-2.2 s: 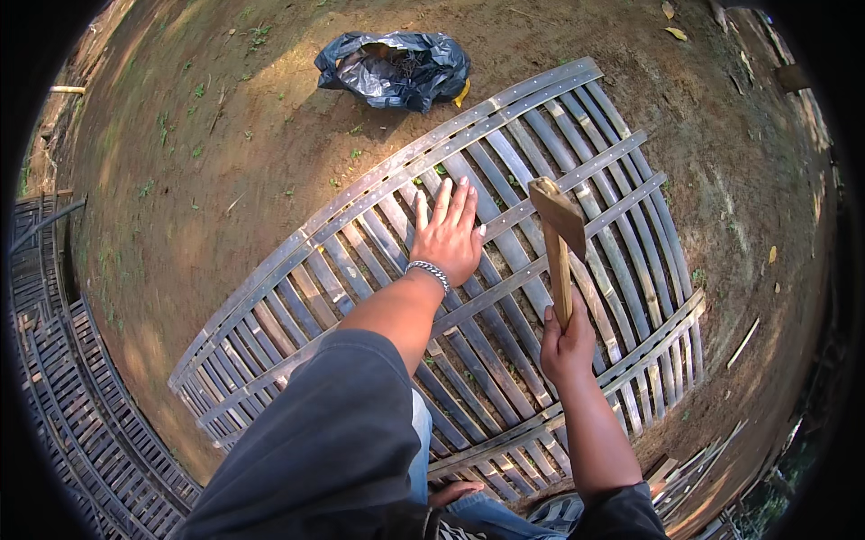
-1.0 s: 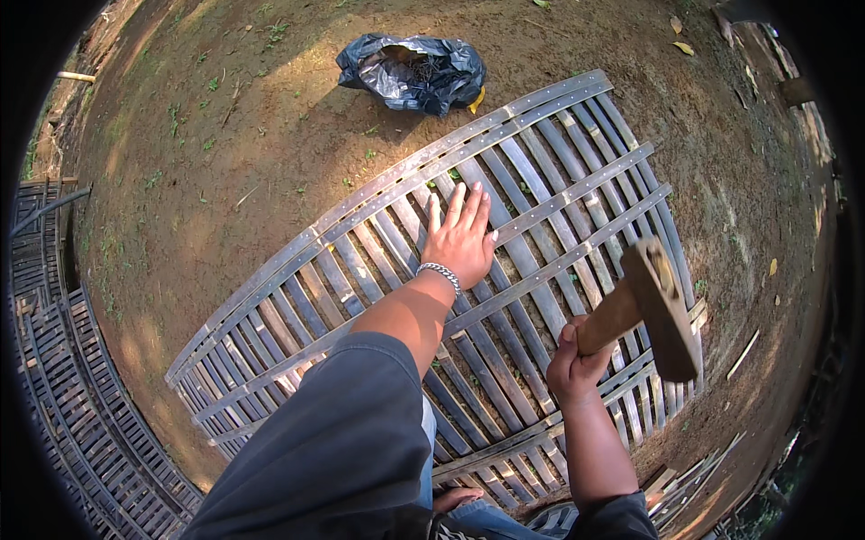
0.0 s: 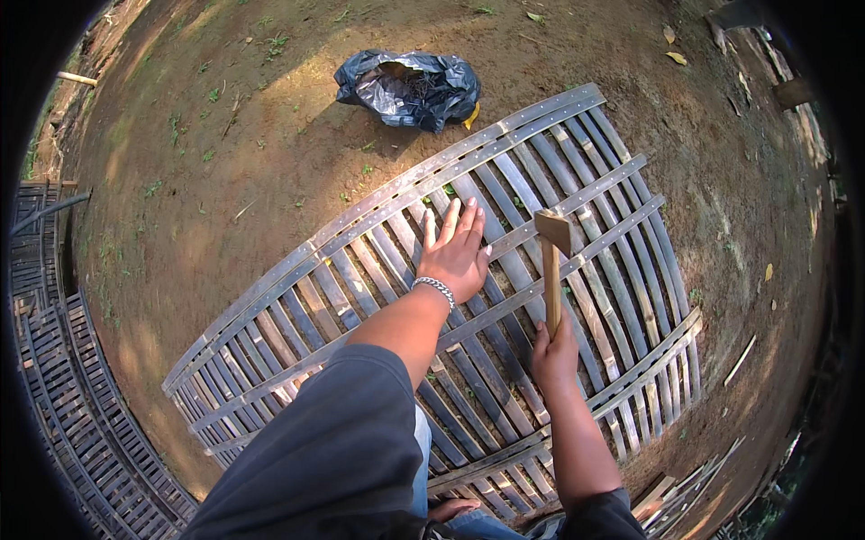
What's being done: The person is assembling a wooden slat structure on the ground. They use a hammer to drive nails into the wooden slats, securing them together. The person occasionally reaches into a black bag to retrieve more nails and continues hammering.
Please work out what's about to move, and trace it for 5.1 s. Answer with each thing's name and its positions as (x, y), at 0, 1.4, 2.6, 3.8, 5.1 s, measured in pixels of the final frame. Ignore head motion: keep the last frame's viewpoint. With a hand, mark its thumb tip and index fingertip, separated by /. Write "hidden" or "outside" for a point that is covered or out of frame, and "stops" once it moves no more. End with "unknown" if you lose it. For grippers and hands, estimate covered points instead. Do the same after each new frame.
wooden-handled hatchet hammer: (551, 259) (530, 275) (577, 319) (569, 321) (562, 320)
small metal nail: hidden hidden hidden (456, 217) (499, 304)
left hand: (484, 244)/(477, 207) (485, 246)/(480, 208) (406, 81)/(405, 78) (457, 220)/(455, 205) (497, 304)/(496, 299)
right hand: (541, 328)/(553, 305) (533, 333)/(545, 311) (528, 342)/(536, 343) (526, 340)/(535, 341) (515, 362)/(532, 351)

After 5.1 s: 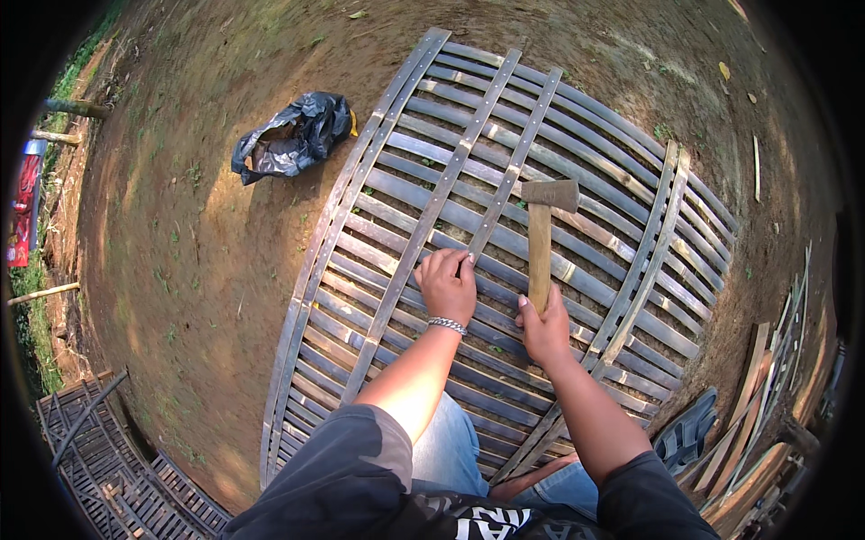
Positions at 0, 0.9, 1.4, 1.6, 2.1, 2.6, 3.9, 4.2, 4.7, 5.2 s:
wooden-handled hatchet hammer: (541, 236) (516, 280) (508, 287) (518, 285) (524, 285) (536, 292) (515, 278) (548, 256) (542, 218) (539, 226)
left hand: (469, 258)/(466, 255) (473, 260)/(470, 260) (470, 263)/(467, 262) (470, 262)/(468, 262) (473, 263)/(472, 263) (472, 280)/(462, 260) unknown
right hand: (521, 300)/(533, 282) (537, 334)/(538, 303) (540, 337)/(539, 306) (539, 339)/(538, 306) (545, 335)/(545, 304) (549, 355)/(555, 323) (554, 322)/(548, 292) (559, 316)/(558, 286) (520, 270)/(529, 261) (519, 274)/(528, 266)

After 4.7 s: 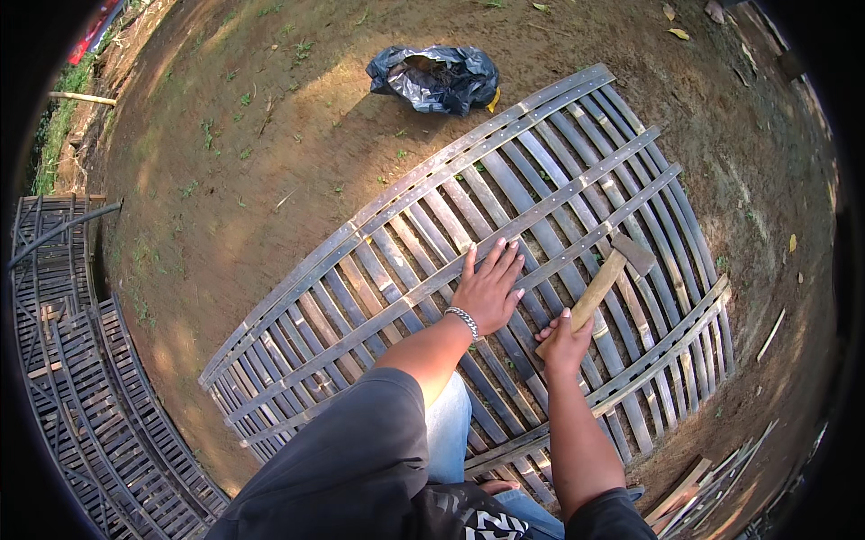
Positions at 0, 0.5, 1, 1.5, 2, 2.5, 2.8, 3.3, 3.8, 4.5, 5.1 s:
wooden-handled hatchet hammer: (604, 278) (597, 283) (597, 281) (596, 283) (592, 282) (591, 272) (588, 265) (587, 265) (591, 272) (602, 215) (585, 210)
small metal nail: hidden hidden hidden hidden (445, 119) (531, 275) (525, 269) (526, 270) (531, 273) (473, 233) (468, 239)
left hand: (519, 288)/(519, 257) (407, 164)/(404, 158) (431, 87)/(427, 83) (421, 99)/(420, 93) (444, 123)/(439, 117) (529, 276)/(527, 273) (524, 269)/(520, 266) (524, 270)/(519, 266) (528, 275)/(524, 273) (473, 234)/(468, 229) (468, 239)/(463, 233)
right hand: (564, 309)/(572, 306) (561, 312)/(569, 309) (557, 315)/(570, 309) (556, 316)/(569, 310) (555, 314)/(568, 307) (551, 308)/(566, 300) (549, 306)/(567, 296) (549, 306)/(566, 294) (550, 309)/(567, 299) (569, 247)/(579, 242) (559, 241)/(563, 248)

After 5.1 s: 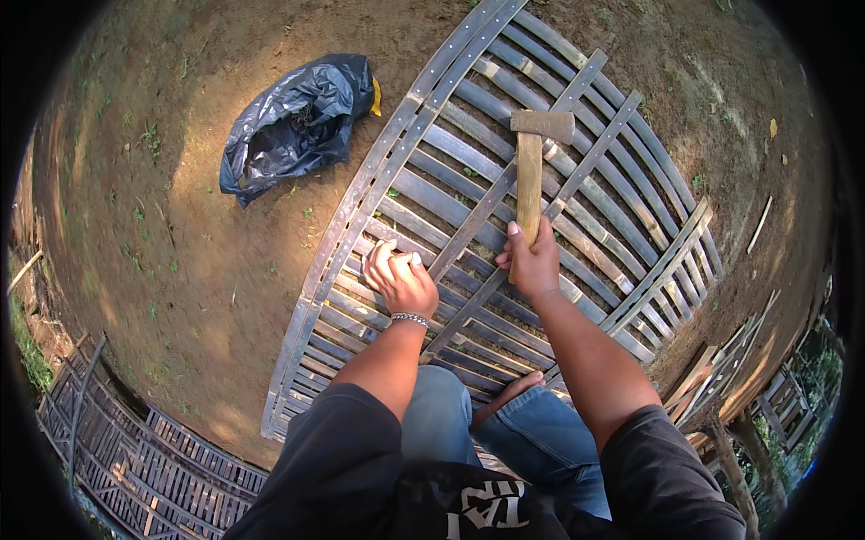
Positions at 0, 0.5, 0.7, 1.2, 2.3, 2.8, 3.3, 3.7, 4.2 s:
wooden-handled hatchet hammer: (530, 173) (583, 186) (663, 282) (576, 454) (533, 466) (458, 491) (403, 488) (392, 479) (421, 477)
small metal nail: (415, 256) (410, 257) (412, 252) (384, 315) (284, 418) (226, 389) (135, 332) (258, 412) (639, 453)
left hand: (415, 256)/(407, 253) (410, 256)/(404, 255) (412, 253)/(405, 250) (384, 317)/(378, 315) (285, 425)/(277, 414) (222, 381)/(207, 370) (138, 323)/(123, 315) (256, 430)/(258, 385) (645, 471)/(634, 439)
right hand: (510, 223)/(516, 221) (560, 251)/(561, 244) (624, 336)/(624, 329) (549, 478)/(548, 481) (497, 501)/(499, 499) (421, 516)/(421, 516) (362, 507)/(362, 506) (354, 502)/(351, 499) (378, 499)/(371, 495)

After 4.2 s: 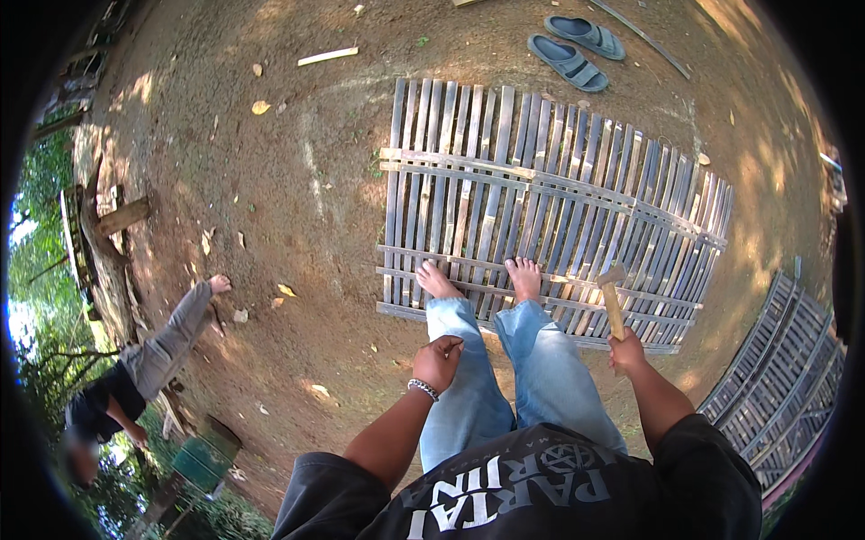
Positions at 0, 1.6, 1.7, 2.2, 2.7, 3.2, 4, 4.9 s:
wooden-handled hatchet hammer: (611, 301) (480, 387) (471, 388) (390, 364) (320, 358) (343, 342) (394, 331) (372, 320)
small metal nail: (459, 344) (485, 227) (484, 223) hidden hidden hidden (513, 230) (499, 205)
left hand: (460, 347)/(458, 344) (490, 227)/(482, 220) (489, 222)/(480, 214) (267, 69)/(271, 66) (286, 81)/(299, 78) (335, 22)/(356, 22) (512, 231)/(518, 224) (501, 204)/(499, 206)
right hand: (608, 338)/(612, 338) (452, 392)/(449, 396) (442, 392)/(439, 396) (358, 359)/(351, 360) (295, 347)/(291, 348) (316, 332)/(310, 331) (367, 327)/(364, 330) (348, 316)/(345, 320)

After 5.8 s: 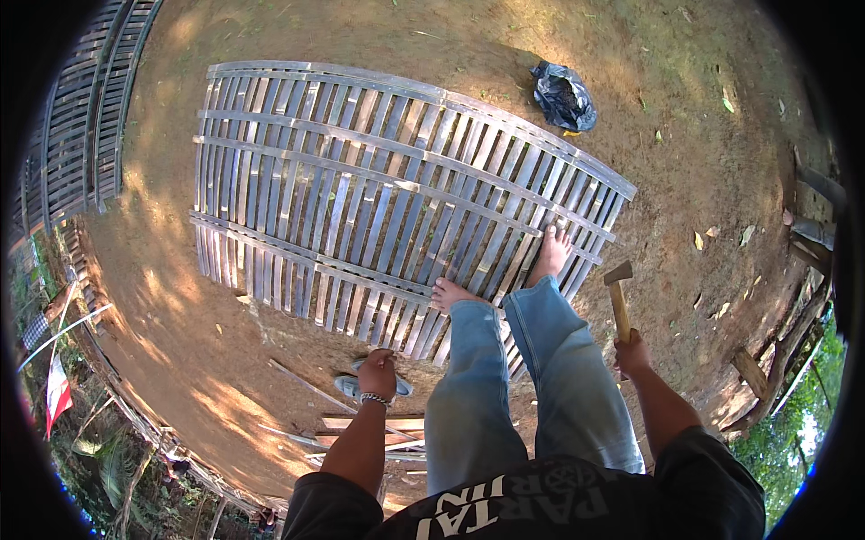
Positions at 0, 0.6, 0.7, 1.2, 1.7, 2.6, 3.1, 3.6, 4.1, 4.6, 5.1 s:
wooden-handled hatchet hammer: (619, 301) (563, 212) (557, 200) (466, 152) (479, 140) (458, 137) (521, 155) (558, 168) (543, 175) (532, 184) (524, 192)
small metal nail: (392, 354) (466, 299) hidden hidden hidden hidden (442, 228) (494, 186) stops
left hand: (389, 358)/(390, 353) (469, 300)/(464, 296) (469, 294)/(461, 290) (396, 263)/(372, 273) (385, 268)/(364, 278) (378, 271)/(358, 279) (440, 230)/(439, 224) (493, 189)/(491, 187) stops
right hand: (614, 338)/(621, 336) (592, 245)/(592, 231) (583, 230)/(584, 216) (490, 178)/(492, 163) (489, 172)/(499, 164) (478, 171)/(490, 161) (549, 187)/(555, 180) (569, 207)/(574, 206) (557, 211)/(560, 210) (556, 209)/(556, 197) (558, 209)/(555, 197)

